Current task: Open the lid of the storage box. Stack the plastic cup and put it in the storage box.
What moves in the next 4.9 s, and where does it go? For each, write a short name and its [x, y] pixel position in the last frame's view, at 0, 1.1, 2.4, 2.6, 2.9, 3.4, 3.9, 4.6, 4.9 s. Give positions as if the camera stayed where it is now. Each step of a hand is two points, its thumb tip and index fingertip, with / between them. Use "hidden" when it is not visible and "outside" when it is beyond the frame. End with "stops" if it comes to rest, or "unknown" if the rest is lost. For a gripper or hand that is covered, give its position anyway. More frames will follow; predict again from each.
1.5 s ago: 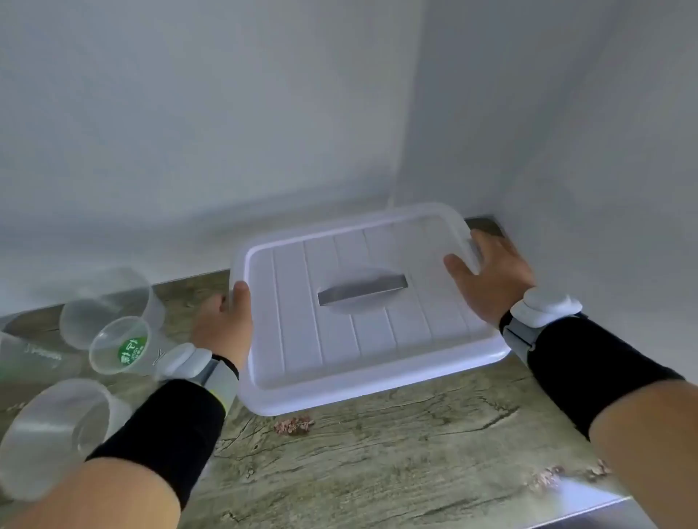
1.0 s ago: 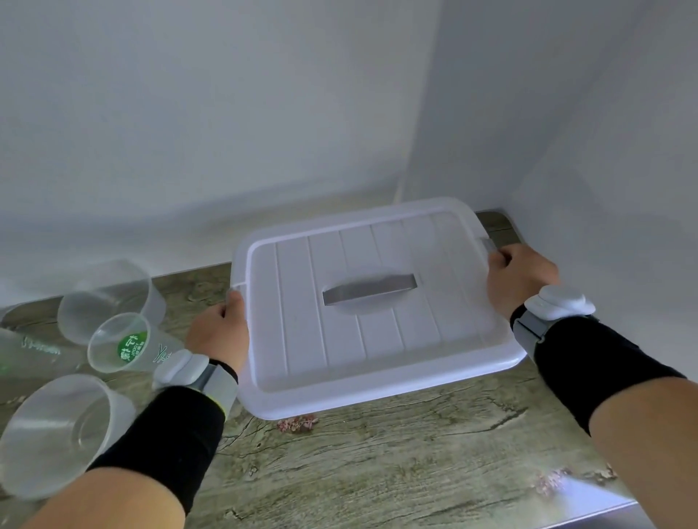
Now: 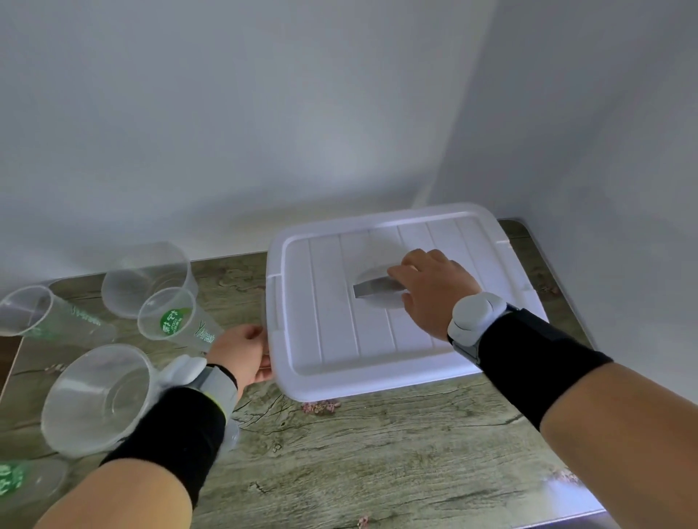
white storage box lid with gray handle: [398, 298] [607, 287] [517, 316] [495, 314] stops
clear plastic storage box: [395, 325] [350, 330] stops
clear plastic cup with green label: [27, 480] [27, 480] [27, 480] [27, 480] [27, 480] [27, 480] [27, 480] [7, 460] [1, 430]
clear plastic cup with green label: [178, 320] [178, 320] [178, 320] [178, 320] [178, 320] [178, 320] [178, 320] [135, 326] outside
left hand: [269, 335]/[279, 340] [304, 268]/[288, 264] [500, 211]/[480, 202] [475, 204]/[456, 195] [404, 182]/[383, 167] outside outside outside outside
right hand: [404, 291]/[392, 270] [591, 256]/[602, 253] [509, 308]/[517, 307] [523, 266]/[531, 266] [471, 209]/[484, 198] [149, 287]/[186, 248] [117, 351]/[159, 280] [101, 336]/[118, 268] outside

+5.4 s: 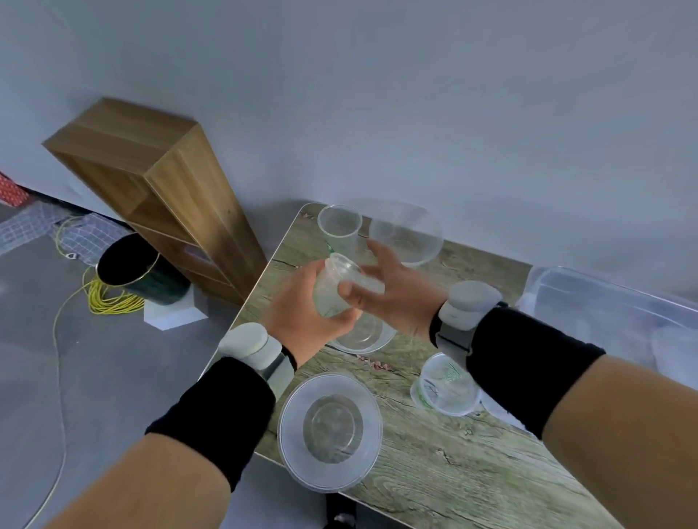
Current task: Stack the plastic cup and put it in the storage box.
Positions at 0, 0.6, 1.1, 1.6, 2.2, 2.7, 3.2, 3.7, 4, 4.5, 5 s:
clear plastic cup with green label: [327, 300] [361, 339] [343, 328] [329, 287] [273, 280] [274, 282] [316, 279] [439, 311] [586, 307] [617, 354] [528, 367]
clear plastic cup with green label: [345, 288] [364, 333] [348, 324] [333, 284] [277, 277] [277, 279] [321, 273] [440, 304] [581, 300] [616, 348] [529, 363]
clear plastic cup with green label: [445, 385] [441, 387] [427, 281] [339, 277] [281, 274] [281, 277] [325, 267] [441, 297] [574, 292] [616, 343] [529, 359]
clear plastic cup with green label: [340, 230] [340, 230] [340, 230] [340, 230] [335, 231] [327, 208] [361, 224] [437, 291] [561, 284] [607, 338] [528, 356]
left hand: [356, 309]/[338, 273] [383, 354]/[348, 315] [362, 353]/[335, 301] [361, 307]/[339, 263] [294, 296]/[275, 268] [296, 298]/[275, 269] [340, 292]/[319, 256] [470, 281]/[437, 259] [576, 255]/[529, 263] [587, 288]/[570, 283] [527, 276]/[526, 272]
right hand: [335, 278]/[367, 235] [438, 434]/[422, 346] [434, 245]/[448, 203] [342, 247]/[339, 256] [315, 241]/[344, 198] [317, 209]/[351, 167] [365, 190]/[385, 193] [499, 219]/[465, 244] [550, 281]/[529, 270] [593, 327]/[589, 325] [507, 348]/[518, 365]

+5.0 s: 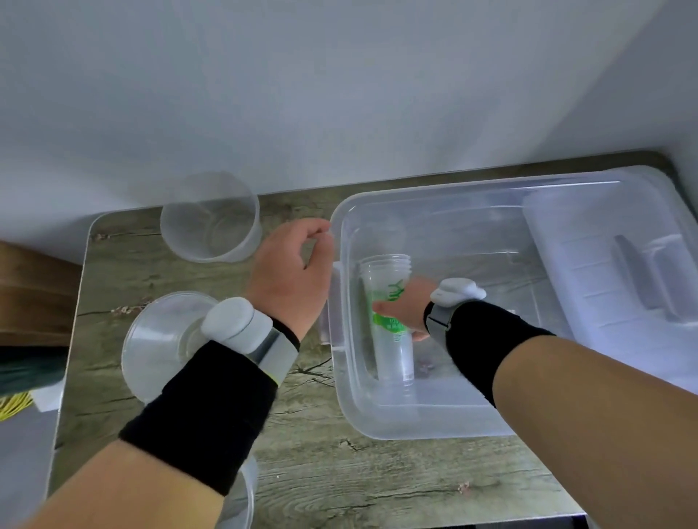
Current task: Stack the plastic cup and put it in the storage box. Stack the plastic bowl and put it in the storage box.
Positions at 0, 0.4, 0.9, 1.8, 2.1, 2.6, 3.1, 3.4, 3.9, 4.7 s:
translucent plastic bowl: [234, 493] [234, 493] [234, 493] [208, 429] [169, 368] [181, 352] [183, 348] [184, 352] [183, 353] [191, 268]
translucent plastic bowl: [172, 345] [172, 345] [172, 345] [118, 311] [118, 346] [167, 354] [169, 350] [173, 352] [175, 353] [183, 269]
translucent plastic bowl: [212, 217] [212, 217] [212, 217] [212, 217] [212, 217] [212, 217] [194, 211] [108, 248] [150, 360] [184, 265]
left hand: [325, 233]/[329, 224] [251, 257]/[253, 244] [50, 417]/[50, 404] [126, 472]/[132, 477] [99, 424]/[119, 425] [104, 382]/[123, 388] [115, 379]/[120, 385] [110, 384]/[127, 388] [84, 389]/[130, 391] [101, 273]/[121, 288]
right hand: [371, 304]/[392, 312] [398, 250]/[411, 252] [192, 295]/[205, 265] [191, 301]/[194, 312] [174, 311]/[193, 318] [212, 259]/[240, 271] [229, 242]/[239, 242] [160, 236]/[159, 253] [165, 317]/[212, 325] [253, 218]/[273, 243]

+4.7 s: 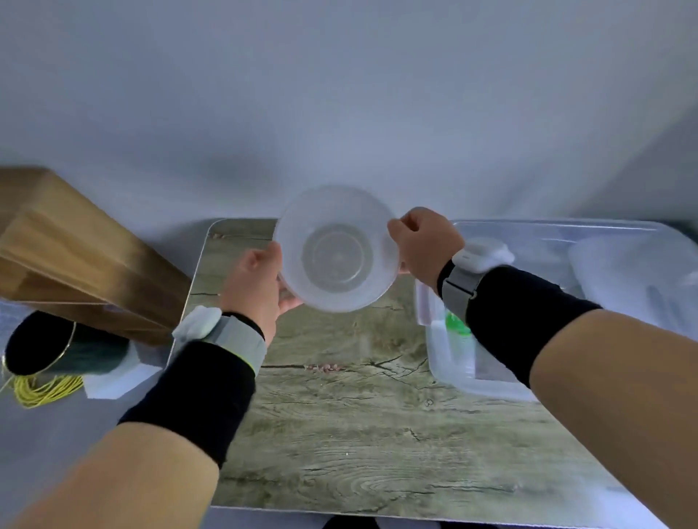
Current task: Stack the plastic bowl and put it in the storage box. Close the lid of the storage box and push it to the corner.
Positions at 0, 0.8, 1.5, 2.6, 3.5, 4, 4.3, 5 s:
white storage box lid with gray handle: [643, 286] [643, 286] [643, 286] outside outside outside [651, 289] [638, 287]
translucent plastic bowl: [337, 251] [575, 274] [559, 323] [559, 323] [559, 323] hidden hidden hidden
translucent plastic bowl: [337, 249] [572, 274] [558, 322] [558, 322] [558, 322] hidden hidden hidden
translucent plastic bowl: [337, 247] [574, 274] [557, 321] [557, 321] [557, 321] hidden hidden hidden
left hand: [282, 245]/[287, 259] [513, 255]/[515, 258] [551, 267]/[523, 282] outside outside [466, 216]/[436, 223] [452, 258]/[439, 278] [444, 270]/[426, 289]
right hand: [396, 218]/[400, 238] [634, 263]/[628, 277] [634, 274]/[623, 282] [676, 317]/[679, 318] outside [603, 276]/[594, 265] [593, 285]/[583, 274] [665, 285]/outside

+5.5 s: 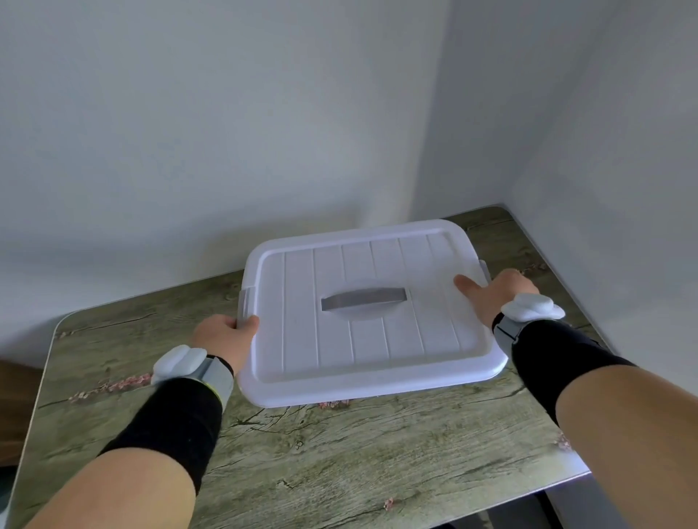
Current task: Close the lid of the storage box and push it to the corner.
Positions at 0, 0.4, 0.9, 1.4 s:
white storage box lid with gray handle: [366, 310] [365, 311] [389, 295] [479, 223]
clear plastic storage box: [366, 330] [364, 333] [386, 320] [474, 248]
left hand: [254, 317]/[249, 345] [276, 334]/[255, 337] [331, 375]/[270, 306] [445, 289]/[372, 244]
right hand: [456, 278]/[492, 300] [454, 293]/[484, 292] [458, 350]/[517, 280] [553, 250]/[601, 220]

